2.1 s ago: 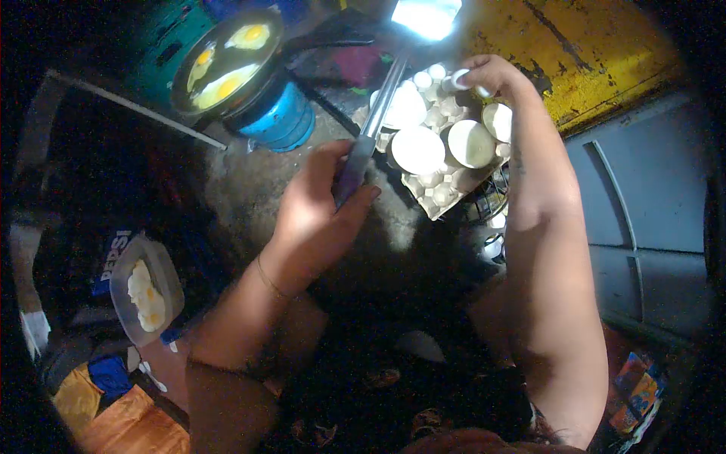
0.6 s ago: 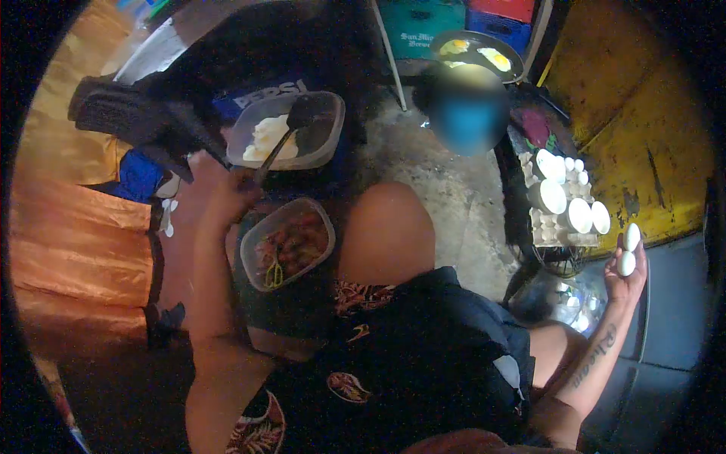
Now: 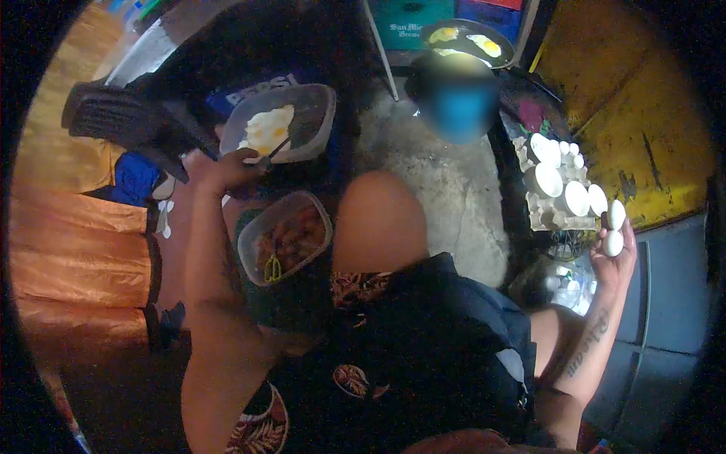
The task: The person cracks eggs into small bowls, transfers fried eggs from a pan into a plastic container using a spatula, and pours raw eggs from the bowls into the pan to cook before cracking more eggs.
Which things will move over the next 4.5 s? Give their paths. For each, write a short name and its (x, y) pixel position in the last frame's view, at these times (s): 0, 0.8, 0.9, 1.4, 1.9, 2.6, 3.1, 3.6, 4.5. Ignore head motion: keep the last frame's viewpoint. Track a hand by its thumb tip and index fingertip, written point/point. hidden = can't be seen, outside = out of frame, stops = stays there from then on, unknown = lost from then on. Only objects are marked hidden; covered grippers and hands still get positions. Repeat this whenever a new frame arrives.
white egg: (616, 215) (560, 214) (568, 195) (620, 190) (593, 176) (595, 194) (590, 196) (597, 196) (588, 289)
white egg: (613, 243) (564, 246) (575, 233) (602, 208) (602, 204) hidden hidden hidden hidden
left hand: (262, 170)/(255, 156) (560, 222)/(569, 208) (568, 206)/(573, 192) (615, 202)/(621, 180) (594, 169)/(596, 173) (589, 196)/(593, 185) (580, 195)/(587, 189) (589, 191)/(597, 185) (583, 292)/(585, 278)
right hand: (626, 217)/(618, 209) (574, 219)/(562, 217) (586, 216)/(576, 209) (612, 194)/(603, 187) (608, 185)/(604, 184) (593, 199)/(594, 191) (590, 207)/(593, 193) (596, 206)/(600, 192) (595, 301)/(596, 287)

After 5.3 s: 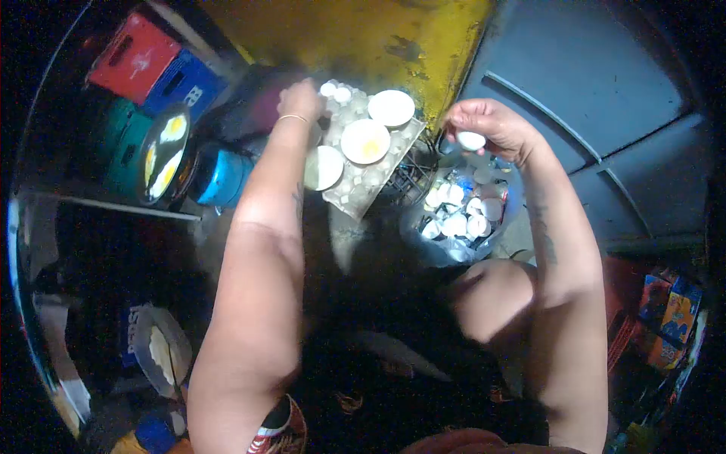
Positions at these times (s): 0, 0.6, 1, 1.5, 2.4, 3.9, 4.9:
white egg: (471, 140) (431, 104) (395, 109) (366, 120) hidden hidden hidden
white egg: (316, 98) (316, 93) (329, 88) (337, 104) (308, 144) (320, 153) (314, 141)
left hand: (323, 99)/(314, 88) (318, 100)/(311, 86) (332, 95)/(321, 79) (346, 124)/(323, 97) (309, 155)/(302, 136) (315, 164)/(310, 144) (295, 167)/(296, 142)
right hand: (453, 120)/(448, 125) (432, 86)/(420, 94) (399, 91)/(383, 99) (364, 104)/(349, 106) (313, 155)/(311, 135) (319, 170)/(318, 147) (335, 151)/(326, 128)

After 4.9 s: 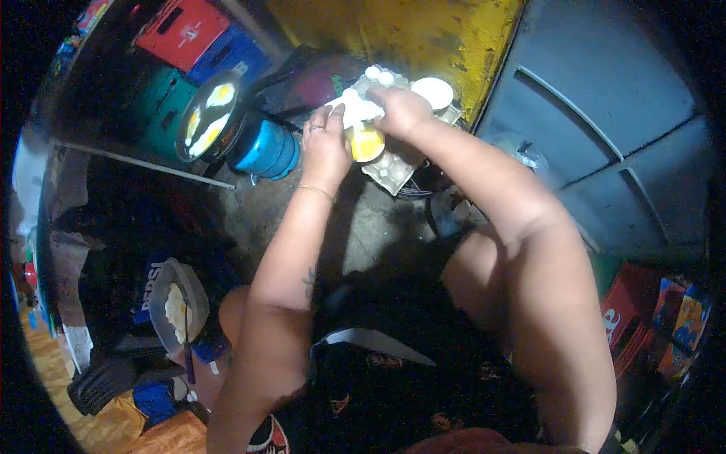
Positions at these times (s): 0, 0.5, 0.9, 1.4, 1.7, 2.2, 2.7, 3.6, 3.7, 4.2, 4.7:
white egg: hidden hidden hidden (514, 138) (489, 115) (464, 98) (435, 79) (429, 82) (429, 84) (450, 70) hidden
white egg: (361, 111) (357, 105) (498, 185) hidden hidden hidden hidden hidden hidden hidden hidden
white egg: (386, 78) (386, 78) (386, 78) (386, 78) (386, 78) (382, 61) (376, 37) (399, 57) (413, 70) (426, 70) (435, 79)
left hand: (341, 132)/(344, 110) (364, 114)/(360, 105) (499, 200)/(490, 179) (468, 160)/(464, 151) (385, 79)/(388, 68) (383, 78)/(394, 70) (382, 48)/(368, 28) (414, 70)/(396, 51) (417, 76)/(405, 61) (426, 73)/(426, 66) (428, 83)/(428, 69)
right hand: (379, 122)/(372, 101) (484, 109)/(472, 93) (528, 187)/(518, 171) (496, 126)/(498, 126) (479, 99)/(474, 96) (459, 87)/(454, 88) (441, 68)/(429, 72) (436, 67)/(420, 74) (435, 66)/(419, 72) (432, 76)/(432, 67) (432, 87)/(433, 74)

